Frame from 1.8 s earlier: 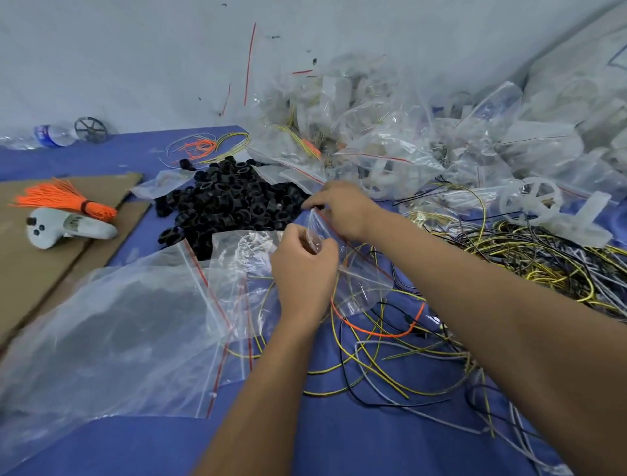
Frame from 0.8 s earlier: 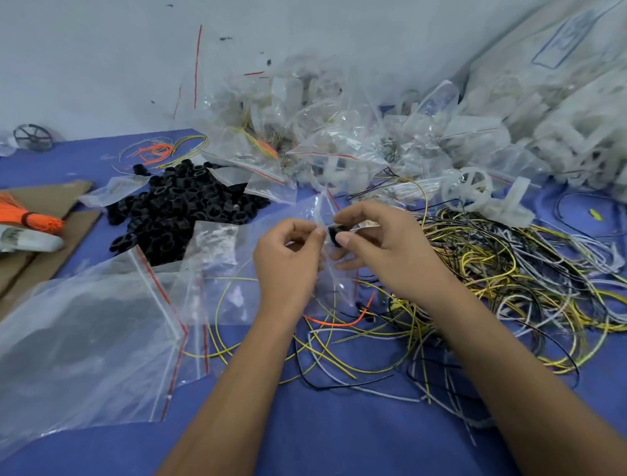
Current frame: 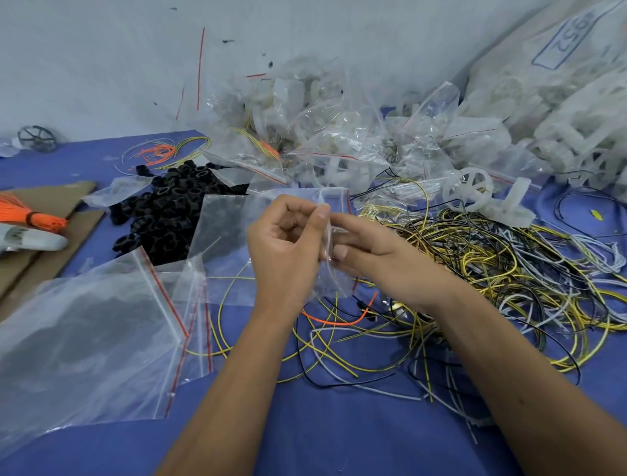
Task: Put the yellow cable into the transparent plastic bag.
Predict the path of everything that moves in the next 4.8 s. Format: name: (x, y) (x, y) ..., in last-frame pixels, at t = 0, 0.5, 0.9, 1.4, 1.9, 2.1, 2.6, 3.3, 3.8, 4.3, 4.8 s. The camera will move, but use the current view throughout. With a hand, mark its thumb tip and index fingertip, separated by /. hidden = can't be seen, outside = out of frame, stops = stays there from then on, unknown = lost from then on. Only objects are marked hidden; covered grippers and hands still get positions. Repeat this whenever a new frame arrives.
clear zip bag with red seal: (263, 240) (299, 253) (306, 256) (299, 254) (294, 256) (292, 250) (296, 252) (313, 249) (310, 246) (301, 242) (306, 249)
white plastic spoked wheel: (470, 188) (465, 187) (461, 187) (409, 157) (369, 226) (348, 230) (276, 244) (294, 238) (301, 237) (294, 233) (288, 241)
white plastic spoked wheel: (509, 208) (509, 208) (509, 208) (509, 208) (509, 208) (509, 208) (509, 208) (508, 200) (499, 186) (373, 225) (328, 223)
left hand: (320, 207)/(316, 218) (356, 214)/(355, 228) (362, 228)/(364, 238) (350, 219)/(351, 226) (328, 205)/(330, 210) (353, 209)/(356, 211) (384, 221)/(387, 222) (415, 224)/(401, 228) (374, 242)/(374, 245) (343, 215)/(349, 223) (385, 223)/(386, 232)
right hand: (335, 253)/(311, 225) (451, 194)/(452, 186) (464, 199)/(460, 187) (434, 166)/(440, 154) (389, 223)/(389, 217) (370, 234)/(364, 230) (364, 241)/(351, 241) (467, 203)/(485, 192) (493, 170)/(482, 159) (392, 213)/(389, 212) (380, 236)/(375, 237)

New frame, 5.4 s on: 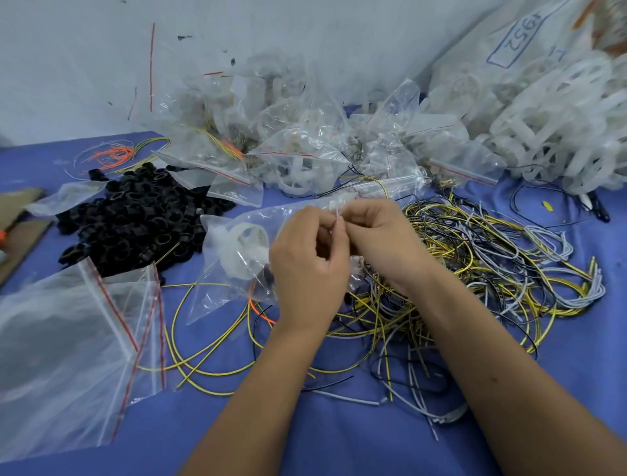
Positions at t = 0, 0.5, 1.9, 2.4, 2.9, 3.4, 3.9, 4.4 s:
clear zip bag with red seal: (266, 255) (272, 255) (269, 258) (255, 259) (264, 254) (263, 251) (265, 246) (247, 250)
small black plastic ring: (269, 276) (262, 267) (260, 268) (259, 272) (257, 277) hidden hidden hidden
white plastic spoked wheel: (238, 250) (229, 242) (230, 243) (225, 243) (226, 244) (236, 241) (231, 235) (216, 233)
white plastic spoked wheel: (255, 245) (264, 247) (262, 250) (245, 256) (254, 261) (247, 268) (240, 258) (221, 262)
small clear packet of metal parts: (384, 185) (368, 192) (387, 182) (334, 206) hidden hidden hidden hidden
left hand: (334, 221)/(332, 234) (364, 238)/(358, 242) (372, 241)/(345, 238) (299, 228)/(305, 237) (338, 218)/(332, 232) (341, 221)/(333, 237) (321, 227)/(319, 242) (291, 233)/(292, 240)
right hand: (338, 233)/(327, 236) (381, 192)/(376, 190) (415, 168)/(402, 161) (345, 208)/(348, 183) (325, 234)/(316, 242) (319, 250)/(310, 252) (350, 214)/(342, 219) (370, 226)/(377, 214)

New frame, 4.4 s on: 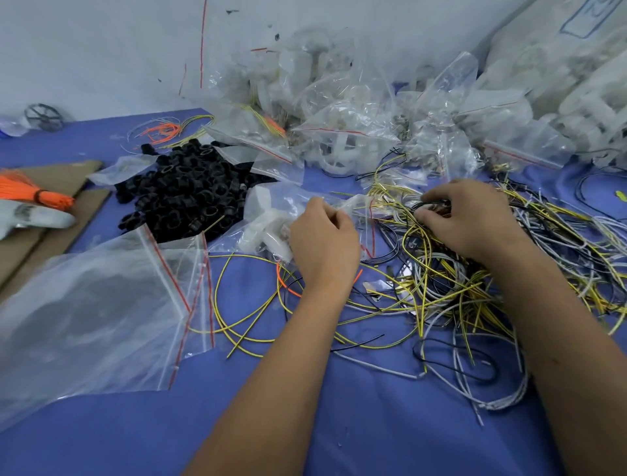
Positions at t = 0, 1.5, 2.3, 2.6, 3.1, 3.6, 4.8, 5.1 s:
left hand: (333, 211)/(334, 219) (340, 225)/(338, 209) (352, 198)/(354, 203) (424, 217)/(416, 213) (454, 274)/(435, 259) (434, 242)/(424, 244) (424, 215)/(422, 216) (429, 223)/(422, 218)
right hand: (415, 208)/(422, 196) (484, 158)/(480, 151) (474, 168)/(464, 166) (447, 203)/(457, 197) (458, 200)/(462, 197) (494, 159)/(489, 172) (449, 203)/(448, 216) (477, 178)/(471, 190)

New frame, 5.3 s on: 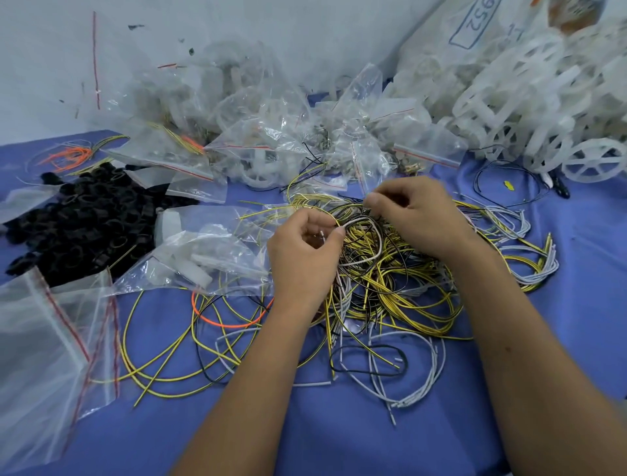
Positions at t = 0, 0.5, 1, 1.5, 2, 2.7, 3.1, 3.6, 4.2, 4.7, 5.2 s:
coiled black cable: (358, 224) (355, 240) (393, 193) (471, 134) (501, 145) (519, 150) (521, 137) (369, 167) (348, 207) (365, 171) (342, 168)
left hand: (339, 228)/(335, 226) (298, 214)/(296, 215) (297, 215)/(295, 216) (340, 234)/(337, 236) (336, 238)/(336, 234) (287, 225)/(283, 218) (275, 220)/(273, 210) (299, 200)/(286, 192) (318, 192)/(320, 195) (314, 202)/(313, 203) (306, 200)/(304, 196)
right hand: (367, 195)/(369, 209) (357, 231)/(363, 228) (405, 168)/(408, 168) (509, 135)/(505, 148) (518, 160)/(524, 170) (521, 173)/(532, 178) (521, 163)/(528, 164) (405, 159)/(416, 166) (365, 189)/(372, 196) (395, 162)/(407, 169) (374, 168)/(385, 173)

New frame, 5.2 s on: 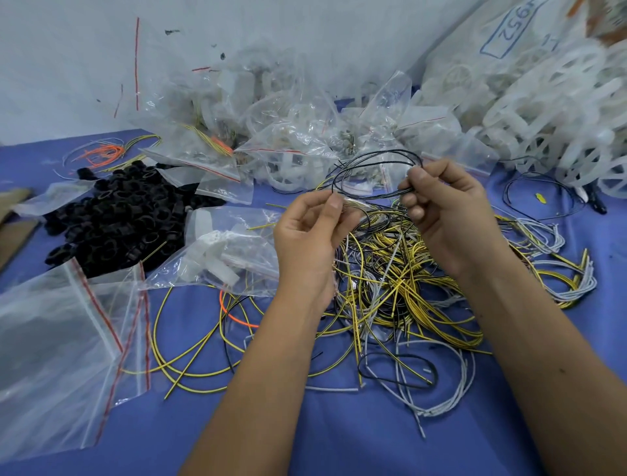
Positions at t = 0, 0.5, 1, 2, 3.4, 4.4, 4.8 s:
coiled black cable: (377, 175) (361, 201) (350, 257) (298, 181) (369, 222) (347, 242) (337, 247)
left hand: (338, 205)/(338, 201) (304, 199)/(309, 194) (354, 217)/(354, 226) (286, 187)/(287, 188) (307, 245)/(301, 246) (301, 243)/(293, 242) (284, 222)/(289, 226)
right hand: (409, 176)/(422, 181) (394, 190)/(405, 197) (359, 221)/(367, 225) (341, 233)/(344, 250) (368, 196)/(349, 210) (362, 218)/(361, 213) (350, 221)/(338, 220)

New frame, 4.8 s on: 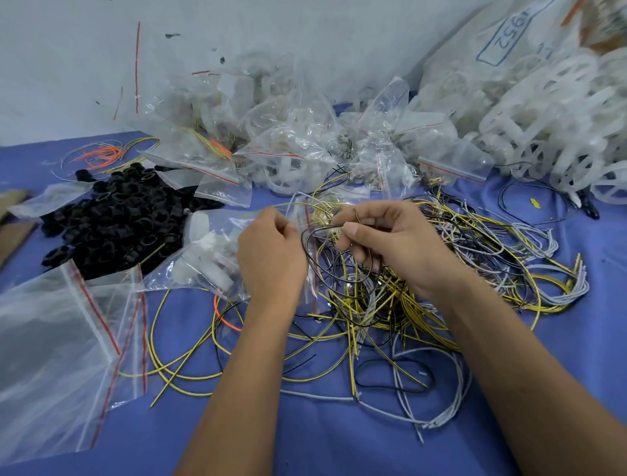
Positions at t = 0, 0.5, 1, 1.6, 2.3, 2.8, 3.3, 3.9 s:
clear zip bag with red seal: (233, 255) (235, 255) (234, 255) (223, 243) (218, 238) (221, 237) (247, 257) (242, 256)
white plastic spoked wheel: (202, 265) (204, 264) (202, 265) (194, 264) (189, 264) (190, 263) (208, 265) (205, 265)
coiled black cable: (335, 250) (367, 257) (370, 258) (331, 276) (305, 282) (342, 259) (357, 157) (408, 143)
left hand: (283, 225)/(287, 229) (340, 244)/(310, 240) (298, 236)/(302, 245) (256, 204)/(258, 209) (244, 203)/(241, 203) (253, 201)/(252, 200) (312, 246)/(316, 241) (309, 229)/(312, 238)
right hand: (348, 225)/(336, 224) (382, 206)/(374, 206) (391, 200)/(382, 198) (371, 215)/(371, 198) (290, 282)/(313, 281) (343, 236)/(342, 244) (382, 160)/(373, 158) (379, 168)/(370, 164)

